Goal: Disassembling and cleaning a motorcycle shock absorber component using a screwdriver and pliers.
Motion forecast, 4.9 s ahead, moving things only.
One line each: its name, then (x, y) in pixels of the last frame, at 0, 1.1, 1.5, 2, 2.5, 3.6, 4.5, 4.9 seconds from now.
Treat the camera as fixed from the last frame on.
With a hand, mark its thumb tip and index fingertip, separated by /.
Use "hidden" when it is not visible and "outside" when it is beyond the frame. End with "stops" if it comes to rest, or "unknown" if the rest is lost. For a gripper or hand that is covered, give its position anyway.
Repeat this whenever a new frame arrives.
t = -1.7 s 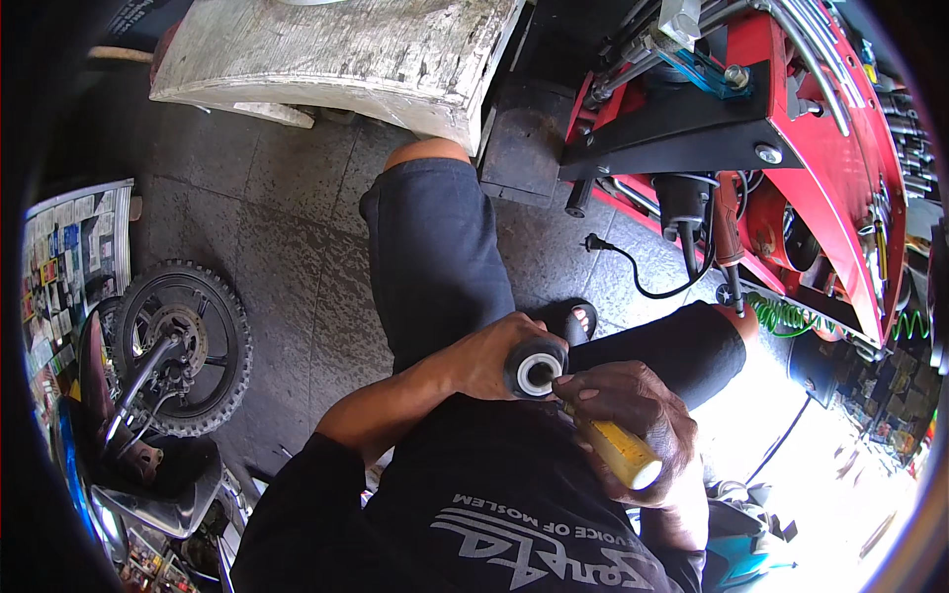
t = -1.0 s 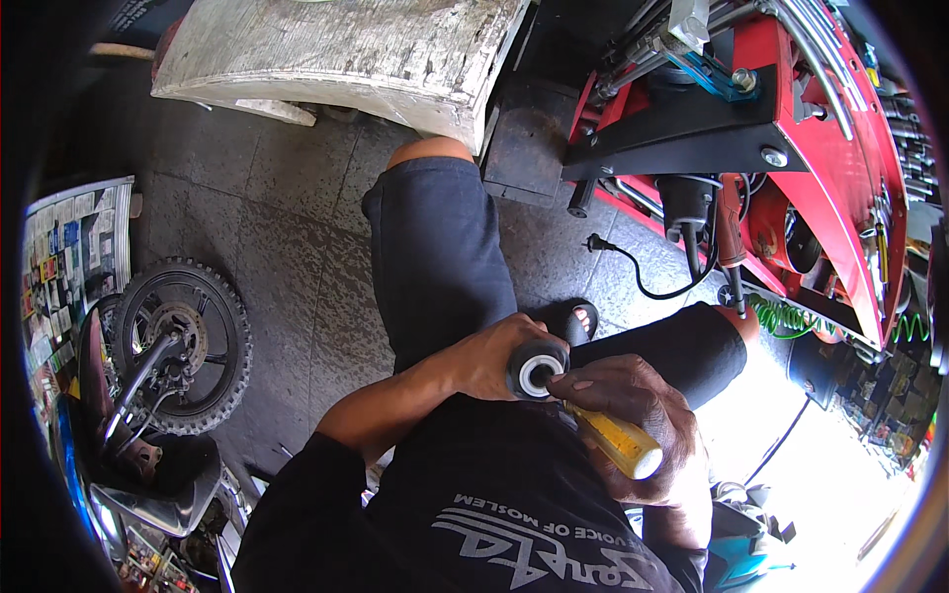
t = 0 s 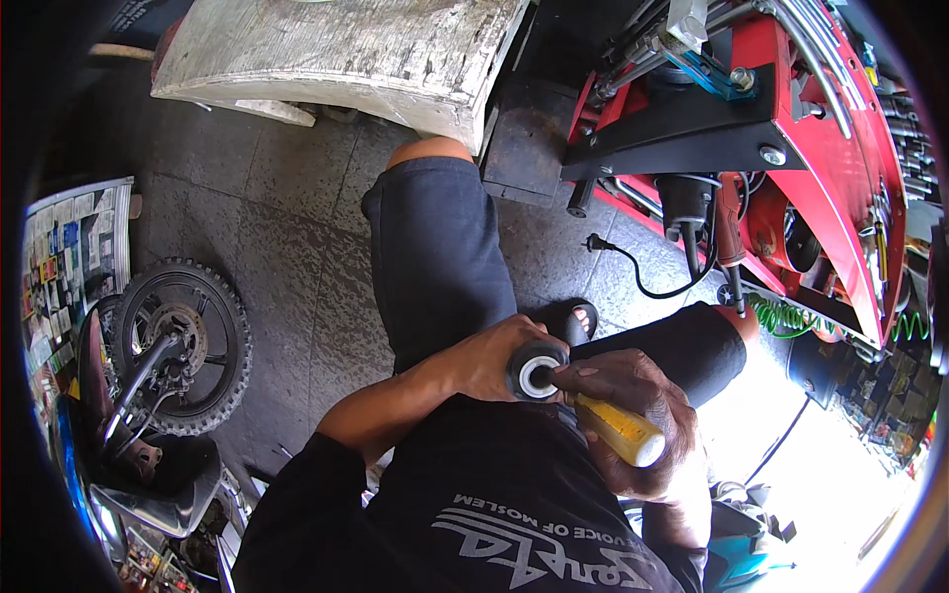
yellow-handled screwdriver: (608, 421) (614, 415) (616, 415) (615, 410) (620, 396) (631, 406) (630, 401) (627, 400)
left hand: (548, 406)/(558, 374) (554, 405)/(561, 373) (543, 399)/(567, 360) (556, 401)/(564, 363) (566, 403)/(559, 373) (553, 400)/(561, 363) (550, 396)/(566, 361) (548, 396)/(572, 354)
right hand: (585, 426)/(576, 383) (587, 418)/(584, 379) (594, 416)/(592, 373) (582, 414)/(595, 372) (585, 401)/(598, 358) (581, 414)/(613, 367) (573, 410)/(612, 362) (601, 398)/(604, 359)

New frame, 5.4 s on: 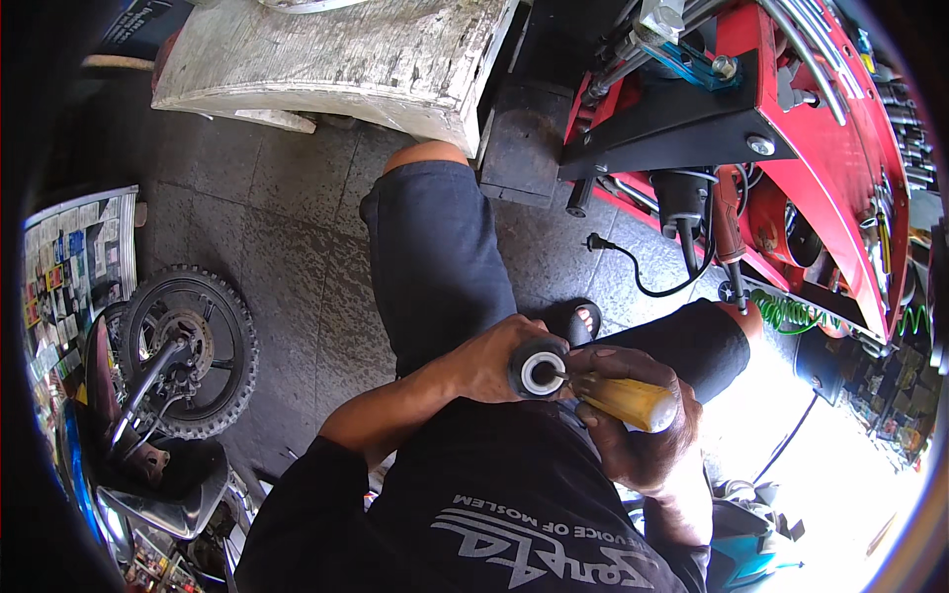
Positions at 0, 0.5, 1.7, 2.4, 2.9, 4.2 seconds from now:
yellow-handled screwdriver: (617, 396) (616, 405) (628, 390) (623, 410) (622, 413) (735, 399)
left hand: (565, 397)/(559, 372) (558, 398)/(562, 365) (560, 404)/(564, 366) (549, 394)/(551, 374) (546, 395)/(556, 367) (569, 373)/(544, 358)
right hand: (585, 401)/(598, 360) (580, 408)/(602, 370) (586, 400)/(613, 358) (566, 420)/(603, 376) (565, 421)/(596, 383) (684, 421)/(704, 360)

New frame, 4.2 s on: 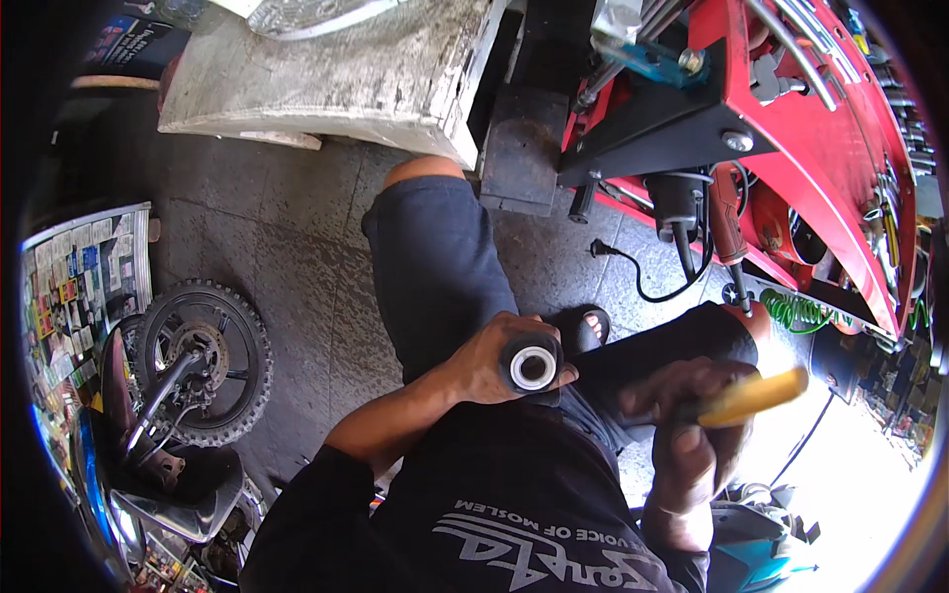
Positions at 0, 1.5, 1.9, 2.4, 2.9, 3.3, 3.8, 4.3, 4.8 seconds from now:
black shock absorber tube with silver rim: (531, 363) (522, 300) (517, 304) (521, 306) (524, 305) stops
yellow-handled screwdriver: (727, 408) (685, 339) (725, 372) (712, 370) (715, 394) (696, 404) (694, 402) stops
left hand: (569, 380)/(543, 366) (571, 305)/(545, 301) (565, 310)/(544, 305) (567, 306)/(538, 305) (570, 304)/(541, 307) (575, 311)/(544, 311) (569, 307)/(540, 308) (572, 301)/(539, 305) (575, 310)/(543, 308)
right hand: (673, 430)/(694, 368) (641, 342)/(635, 328) (720, 374)/(681, 345) (705, 381)/(680, 335) (659, 399)/(698, 362) (642, 406)/(684, 365) (636, 412)/(679, 370) stops

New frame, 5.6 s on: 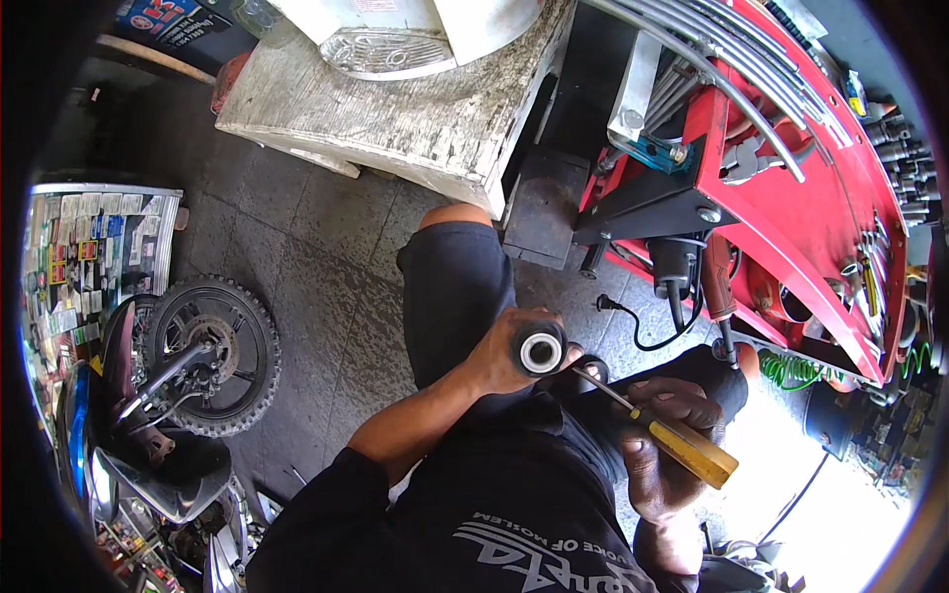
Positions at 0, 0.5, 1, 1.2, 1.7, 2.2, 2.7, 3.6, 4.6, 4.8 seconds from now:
yellow-handled screwdriver: (667, 434) (670, 434) (673, 429) (672, 428) (666, 431) (626, 419) (608, 422) (628, 409) (618, 377) (621, 377)
left hand: (578, 354)/(549, 350) (578, 353)/(550, 348) (579, 348)/(553, 345) (579, 349)/(551, 345) (578, 350)/(550, 345) (579, 354)/(555, 351) (579, 362)/(553, 357) (584, 363)/(558, 362) (580, 402)/(561, 353) (576, 378)/(560, 358)
right hand: (619, 434)/(658, 403) (622, 434)/(662, 404) (626, 431)/(663, 400) (624, 430)/(661, 398) (614, 428)/(652, 399) (577, 415)/(605, 390) (563, 411)/(589, 384) (573, 404)/(614, 378) (577, 383)/(612, 343) (585, 386)/(612, 339)

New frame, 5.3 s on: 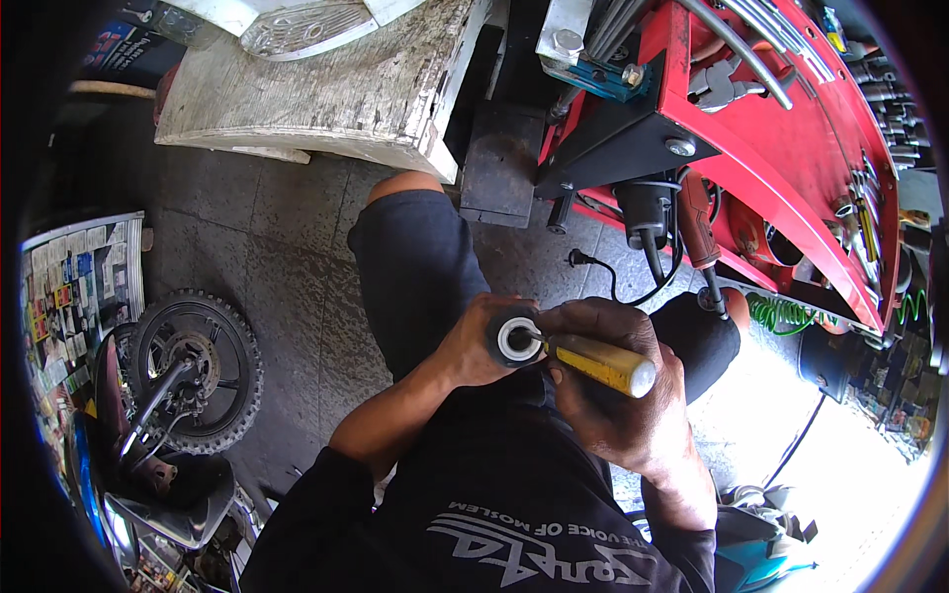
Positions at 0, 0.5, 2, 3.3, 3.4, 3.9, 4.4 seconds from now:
black shock absorber tube with silver rim: (517, 337) (520, 341) (531, 351) stops
yellow-handled screwdriver: (589, 357) (593, 364) (600, 397) (601, 368) (602, 371) (606, 389) (617, 395)
left hand: (542, 362)/(536, 320) (545, 355)/(540, 325) (541, 381)/(546, 352) (555, 377)/(549, 347) (554, 376)/(549, 349) (542, 379)/(541, 355) (541, 373)/(537, 355)
right hand: (558, 369)/(570, 316) (568, 375)/(573, 332) (572, 436)/(562, 365) (569, 386)/(584, 336) (568, 387)/(585, 338) (562, 405)/(591, 355) (561, 397)/(616, 362)

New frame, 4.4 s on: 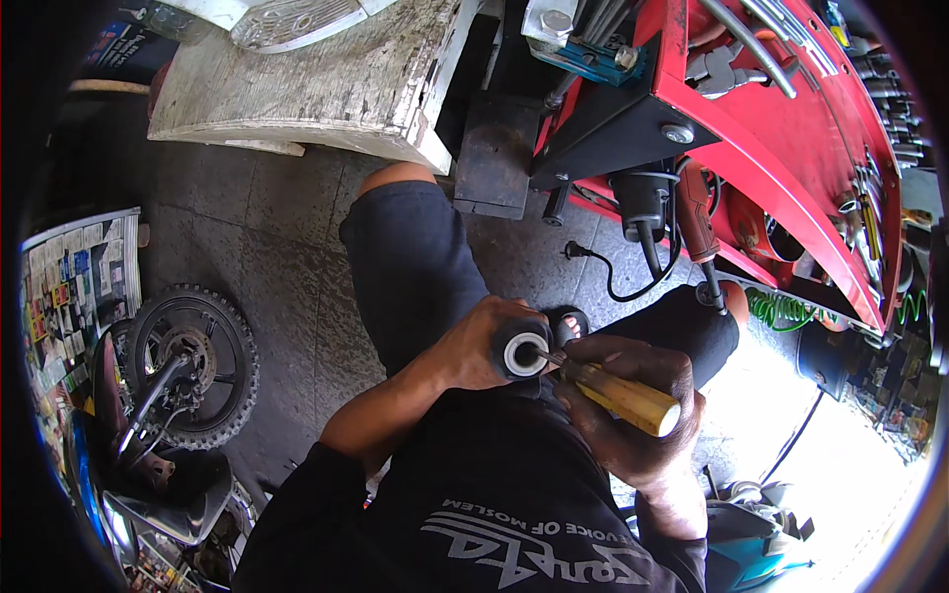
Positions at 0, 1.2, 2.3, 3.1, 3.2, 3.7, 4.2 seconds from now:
yellow-handled screwdriver: (611, 393) (602, 415) (599, 425) stops
left hand: (535, 368)/(530, 349) (537, 367)/(530, 350) (541, 363)/(531, 352) (553, 357)/(553, 337) (550, 360)/(551, 337) (558, 363)/(550, 338) (562, 362)/(544, 341)
right hand: (553, 394)/(609, 359) (557, 409)/(605, 386) (551, 422)/(602, 398) (561, 420)/(604, 401) (563, 419)/(604, 401) (551, 422)/(591, 399) (556, 421)/(593, 402)

